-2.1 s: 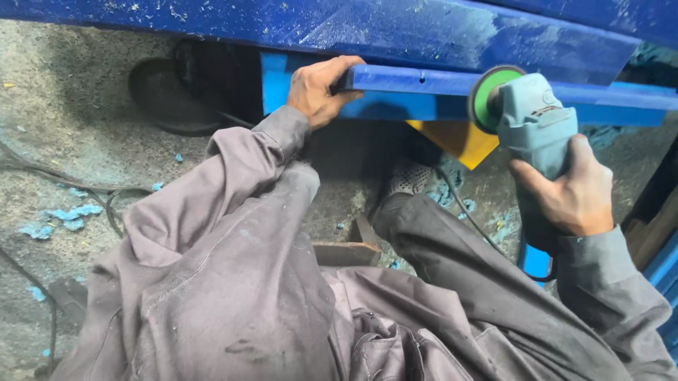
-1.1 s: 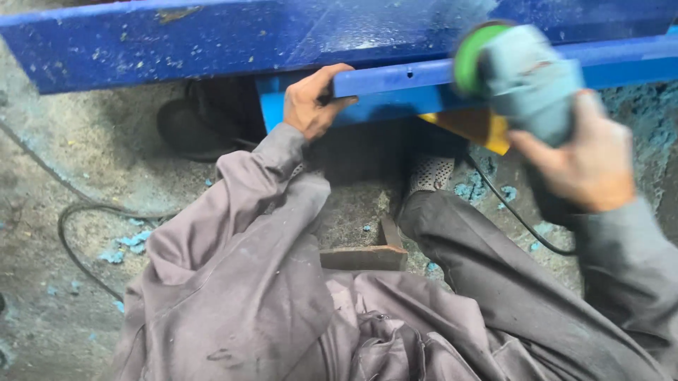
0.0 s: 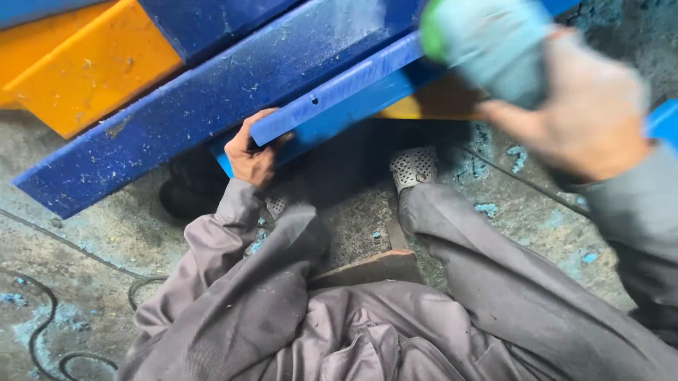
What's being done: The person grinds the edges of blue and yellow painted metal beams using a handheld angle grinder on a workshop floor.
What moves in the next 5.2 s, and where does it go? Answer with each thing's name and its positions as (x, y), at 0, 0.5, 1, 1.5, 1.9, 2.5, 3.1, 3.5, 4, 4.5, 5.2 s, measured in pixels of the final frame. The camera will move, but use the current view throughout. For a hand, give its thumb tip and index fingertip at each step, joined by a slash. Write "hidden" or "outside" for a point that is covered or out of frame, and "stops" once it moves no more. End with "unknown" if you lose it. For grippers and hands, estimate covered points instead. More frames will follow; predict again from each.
teal angle grinder with green disc: (503, 58) (626, 80) (666, 198) (621, 165) (492, 112) (581, 87) (620, 177) outside outside outside (640, 134)
dark blue beam with small hole: (413, 51) (468, 54) (635, 25) (478, 55) (435, 59) (445, 51) (524, 70) (606, 89) outside outside outside
dark blue beam with chipped edge: (212, 21) (212, 21) (212, 21) (212, 21) (212, 21) (212, 21) (212, 21) (212, 21) (212, 21) outside outside
left hand: (291, 134)/(276, 110) (278, 139)/(277, 110) (404, 77)/(414, 33) (323, 111)/(328, 70) (331, 111)/(343, 71) (332, 113)/(346, 69) (335, 155)/(379, 90) (345, 203)/(406, 121) (609, 107)/outside outside outside
right hand: (489, 111)/(545, 44) (580, 127)/(638, 99) (667, 216)/(650, 192) (613, 189)/(606, 163) (481, 160)/(538, 114) (537, 124)/(605, 93) (606, 191)/(626, 167) outside outside outside (613, 153)/(638, 134)

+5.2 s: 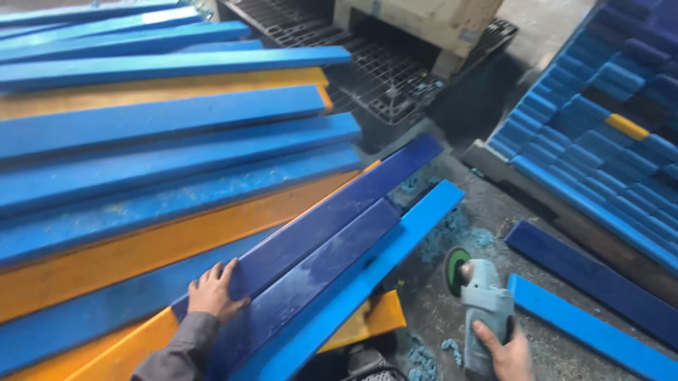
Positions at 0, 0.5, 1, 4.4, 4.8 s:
teal angle grinder with green disc: (484, 312) hidden hidden (427, 251) (454, 250)
dark blue beam with chipped edge: (318, 222) (315, 232) (323, 247) (317, 232) (332, 257)
left hand: (247, 310)/(231, 263) (246, 304)/(241, 256) (242, 319)/(237, 262) (297, 295)/(287, 248) (308, 297)/(300, 253)

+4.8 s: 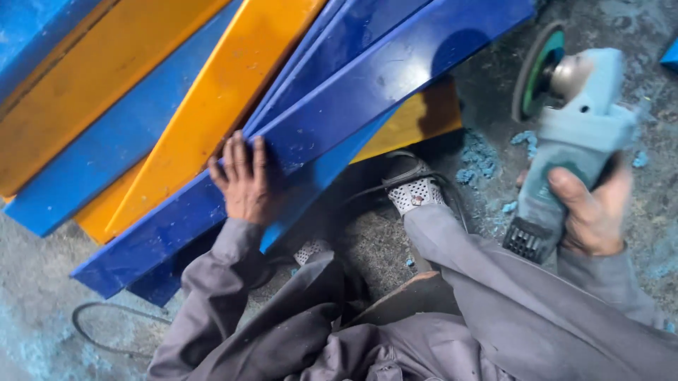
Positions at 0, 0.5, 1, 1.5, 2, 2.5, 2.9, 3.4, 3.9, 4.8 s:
teal angle grinder with green disc: (574, 143) (583, 159) (557, 164) (539, 168) (547, 158) (536, 159) (465, 156) (454, 155) (458, 164) (461, 160)
dark blue beam with chipped edge: (318, 127) (251, 150) (270, 137) (256, 169) (283, 143) (286, 177) (290, 194) (285, 206) stops
left hand: (295, 186)/(258, 134) (235, 211)/(209, 156) (261, 195)/(252, 158) (236, 216)/(224, 186) (311, 170)/(273, 118) (274, 209)/(274, 168) (275, 222)/(276, 182) (277, 232)/(273, 199) (279, 237)/(275, 207) (276, 240)/(271, 210)
right hand: (556, 177)/(566, 147) (566, 189)/(568, 159) (541, 190)/(550, 148) (530, 196)/(546, 147) (534, 187)/(540, 142) (524, 199)/(540, 137) (479, 201)/(472, 132) (464, 182)/(448, 137) (476, 190)/(450, 144) (463, 192)/(448, 153)

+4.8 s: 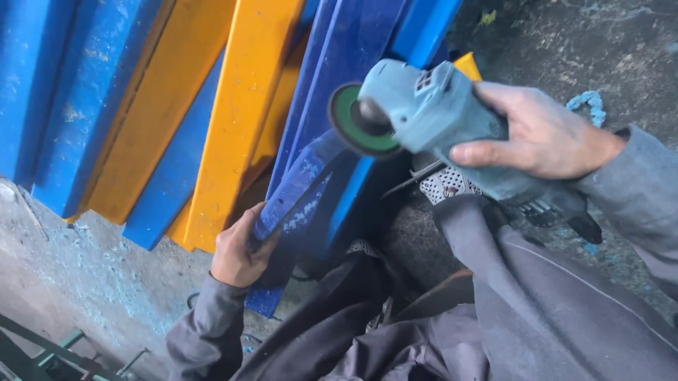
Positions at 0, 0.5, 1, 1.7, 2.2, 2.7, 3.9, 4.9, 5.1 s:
teal angle grinder with green disc: (456, 122) (524, 112) (594, 47) (501, 30) (266, 114) outside (256, 121) (240, 60) outside
dark blue beam with chipped edge: (281, 201) (290, 165) (278, 123) (268, 141) (268, 151) (268, 155) (268, 161) (263, 148) (267, 148)
left hand: (276, 232)/(266, 205) (290, 183)/(274, 153) (287, 173)/(247, 136) (277, 165)/(256, 144) (280, 148)/(263, 145) (280, 155)/(261, 149) (282, 148)/(263, 145) (276, 150)/(259, 153) (279, 153)/(262, 153)
right hand: (453, 161)/(447, 114) (511, 148)/(517, 80) (571, 103)/(577, 65) (478, 96)/(514, 10) (308, 139)/(256, 82) outside (296, 140)/(246, 80) (289, 93)/(233, 27) outside

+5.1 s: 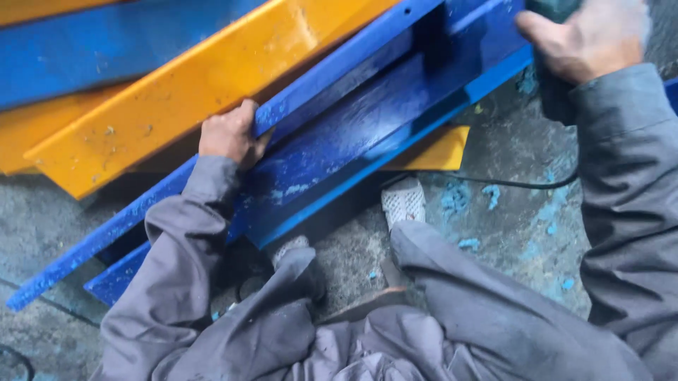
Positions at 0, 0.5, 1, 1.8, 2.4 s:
teal angle grinder with green disc: (556, 32) (606, 80) (570, 39) (363, 79) (521, 15)
dark blue beam with chipped edge: (265, 116) (261, 132) (304, 117) (289, 93) (298, 102)
left hand: (273, 130)/(255, 117) (219, 180)/(212, 154) (256, 162)/(251, 137) (191, 178)/(169, 171) (211, 178)/(184, 173)
right hand: (517, 41)/(557, 9) (581, 114)/(630, 84) (539, 57)/(590, 12) (369, 120)/(389, 60) (499, 55)/(539, 15)

